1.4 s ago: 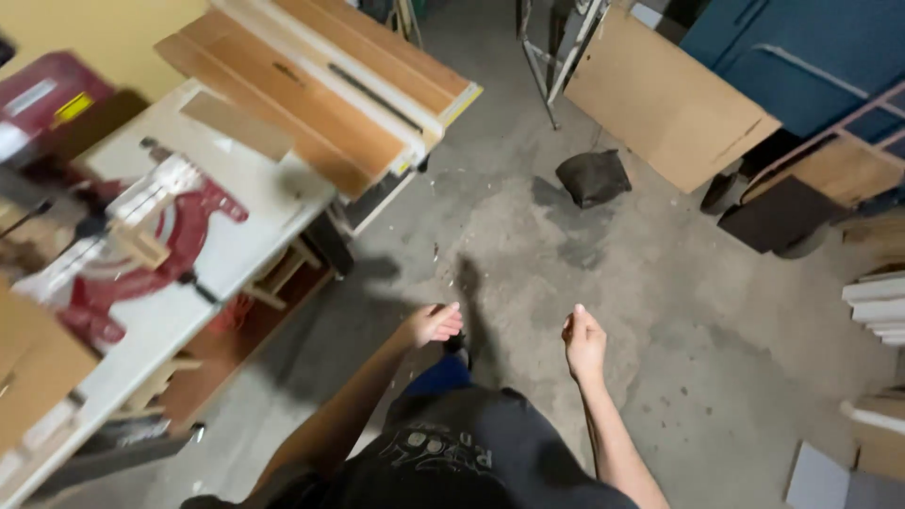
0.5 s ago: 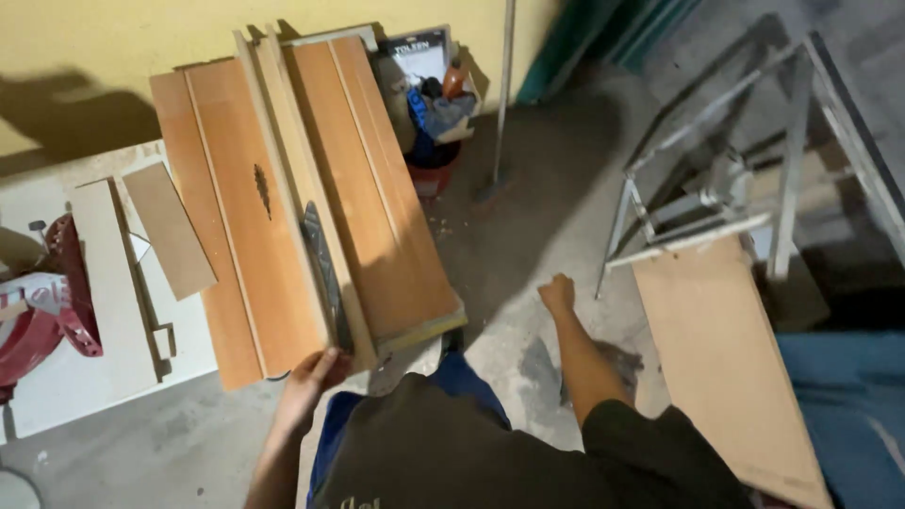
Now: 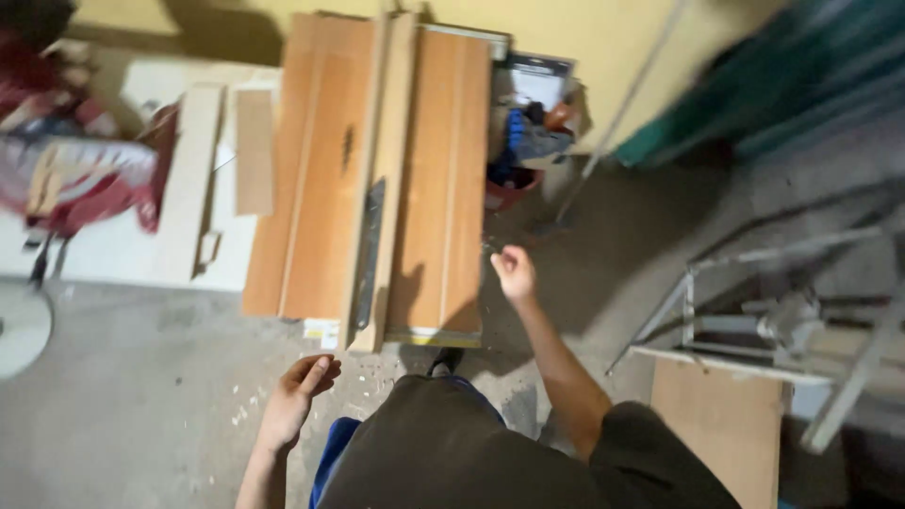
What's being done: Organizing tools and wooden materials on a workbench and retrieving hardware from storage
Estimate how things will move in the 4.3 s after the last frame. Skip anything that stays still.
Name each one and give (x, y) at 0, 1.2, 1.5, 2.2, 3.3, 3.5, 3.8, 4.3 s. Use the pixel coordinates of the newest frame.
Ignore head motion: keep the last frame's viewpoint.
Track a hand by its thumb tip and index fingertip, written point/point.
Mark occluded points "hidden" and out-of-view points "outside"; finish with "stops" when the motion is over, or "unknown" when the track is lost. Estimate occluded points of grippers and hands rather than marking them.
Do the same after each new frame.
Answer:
left hand: (325, 360)/(335, 359) outside outside outside outside outside outside outside
right hand: (494, 256)/(505, 249) outside outside outside outside outside outside outside

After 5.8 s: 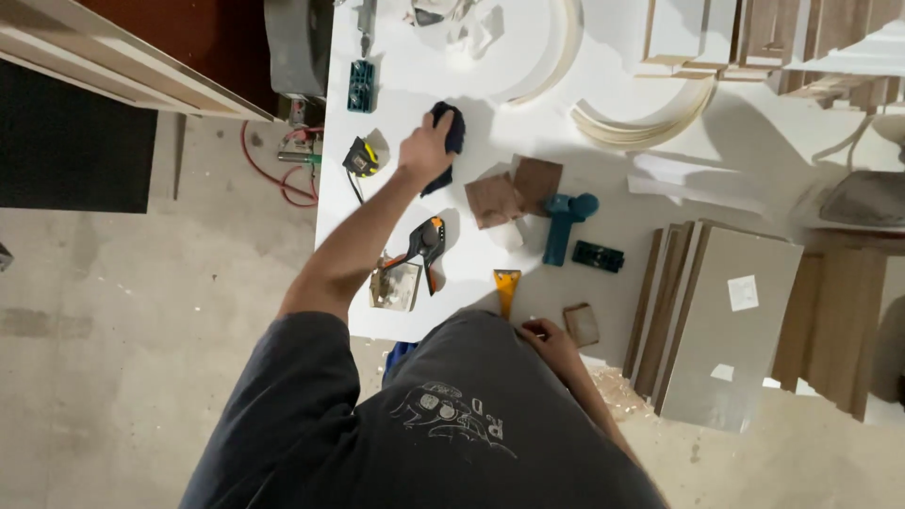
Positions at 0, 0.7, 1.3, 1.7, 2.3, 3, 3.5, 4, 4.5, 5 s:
black and orange spring clamp: (426, 243) (400, 224) (350, 317) (402, 357) (367, 360) (311, 296) hidden hidden hidden hidden
orange scraper: (506, 288) (506, 286) (474, 283) (467, 285) (467, 285) (467, 285) (467, 285) (467, 285) (467, 285) (448, 258)
left hand: (451, 156)/(451, 113) (415, 238)/(390, 203) (361, 305)/(348, 282) (425, 367)/(401, 339) (377, 391)/(366, 360) (273, 305)/(266, 279) (237, 308)/(231, 288) (282, 355)/(289, 343) (433, 362)/(441, 355) (458, 310)/(457, 297)
right hand: (518, 330)/(525, 324) (492, 315)/(511, 313) (452, 318)/(476, 311) (388, 391)/(395, 361) (338, 369)/(344, 364) (295, 286)/(299, 285) (261, 266)/(264, 266) (338, 350)/(340, 350) (471, 443)/(475, 441) (524, 370)/(547, 363)

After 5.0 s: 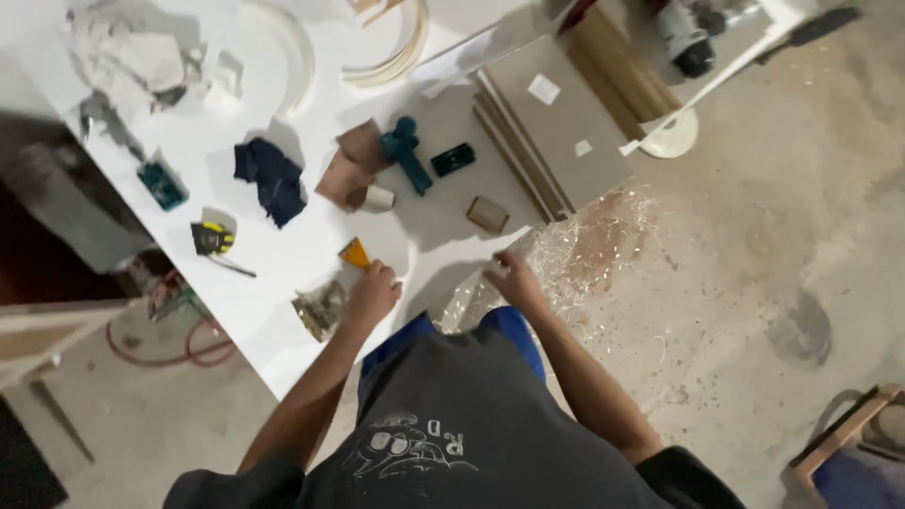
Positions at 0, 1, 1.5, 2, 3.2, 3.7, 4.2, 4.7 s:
orange scraper: (358, 256) (361, 273) (361, 273) (361, 273) (361, 273) (348, 254) (305, 344) (245, 300)
small sanding block: (488, 215) (455, 261) (385, 327) (343, 379) (296, 347) stops
teal T-shaped tool: (406, 151) (406, 151) (411, 148) (278, 252) (267, 259) stops
dark teal edge trimmer block: (452, 158) (452, 158) (452, 158) (452, 158) (452, 158) (441, 165) (304, 247) (303, 256)
small white curled sandpaper roll: (378, 198) (378, 198) (378, 198) (378, 198) (460, 160) (454, 168) (310, 257) (420, 260)
left hand: (401, 285)/(392, 279) (464, 237)/(454, 247) (379, 309)/(380, 315) (342, 363)/(341, 363) (291, 346)/(268, 347) (370, 277)/(355, 273) (332, 358)/(319, 363) (271, 317)/(254, 319)
right hand: (483, 275)/(495, 256) (493, 248)/(486, 235) (412, 180)/(424, 161) (294, 287)/(303, 267) (465, 163)/(463, 156) (461, 179)/(457, 160) (303, 272)/(316, 246) (409, 277)/(418, 268)

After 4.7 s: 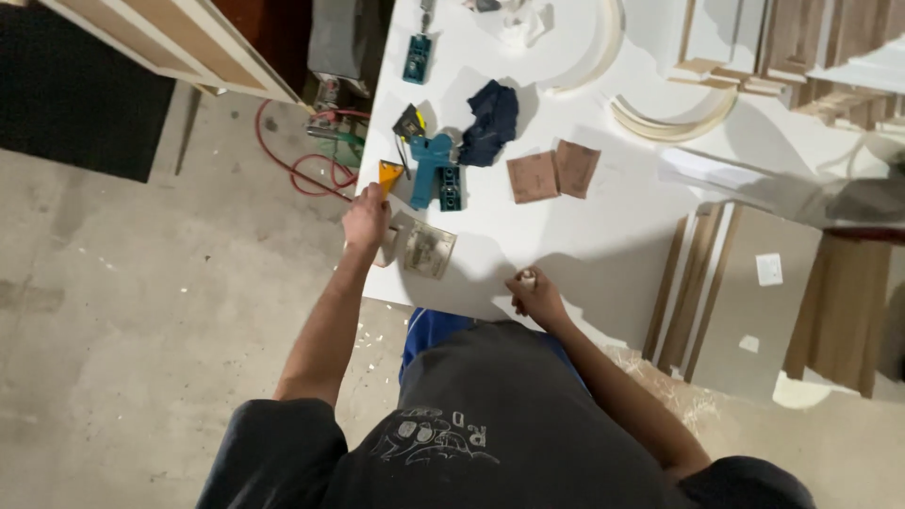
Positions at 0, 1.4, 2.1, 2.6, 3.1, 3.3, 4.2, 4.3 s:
small white curled sandpaper roll: (527, 279) (636, 277) (570, 276) (489, 276) hidden hidden (459, 226) (465, 222)
worn pale sandpaper sheet: (428, 250) (563, 276) (564, 299) hidden hidden hidden hidden hidden
brown sandpaper square: (533, 177) (533, 177) (533, 177) (533, 177) (533, 177) (532, 185) (525, 224) (516, 233)
brown sandpaper square: (575, 168) (575, 168) (575, 168) (575, 168) (575, 145) (576, 167) hidden hidden
left hand: (387, 205)/(377, 195) (537, 275)/(534, 269) (553, 265)/(572, 250) (510, 260)/(503, 290) (447, 277)/(454, 311) (443, 267)/(450, 303) (491, 224)/(481, 228) (496, 221)/(485, 225)
right hand: (506, 282)/(517, 281) (603, 283)/(605, 285) (569, 319)/(563, 286) (562, 223)/(561, 220) (574, 174)/(578, 172) (575, 204)/(581, 185) (559, 233)/(563, 233) (552, 244)/(554, 242)

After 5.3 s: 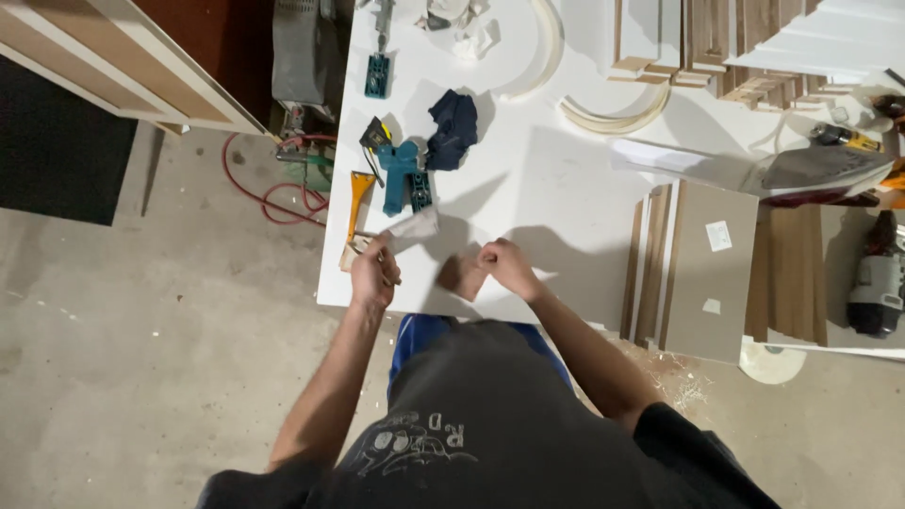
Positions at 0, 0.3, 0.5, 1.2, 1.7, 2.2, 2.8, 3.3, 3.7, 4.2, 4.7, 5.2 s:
small white curled sandpaper roll: (361, 245) (373, 241) (365, 252) (658, 413) outside outside outside hidden hidden hidden hidden hidden
brown sandpaper square: (465, 276) (439, 285) (433, 301) (700, 454) outside outside outside outside outside hidden hidden hidden
left hand: (388, 234)/(382, 257) (401, 233)/(394, 251) (395, 240)/(390, 259) (663, 395)/(661, 412) outside outside outside outside outside outside outside outside
right hand: (476, 264)/(477, 259) (454, 290)/(457, 266) (449, 315)/(434, 305) (689, 470)/(707, 470) outside outside outside outside outside outside outside outside

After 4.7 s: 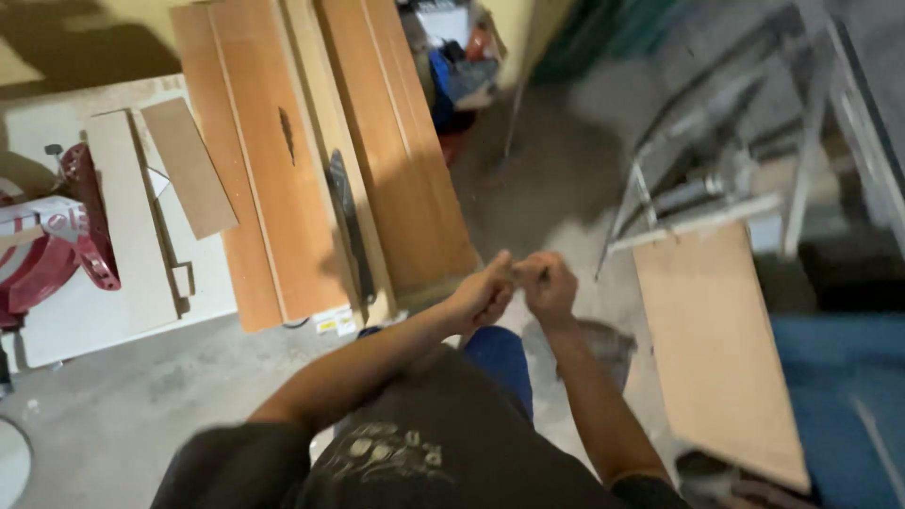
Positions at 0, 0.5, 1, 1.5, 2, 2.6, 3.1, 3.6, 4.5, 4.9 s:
left hand: (507, 254)/(500, 299) (364, 258)/(409, 278) (357, 450)/(372, 459) outside outside outside outside outside outside outside
right hand: (530, 264)/(533, 262) (528, 119)/(546, 99) (378, 346)/(398, 357) outside outside outside outside outside unknown

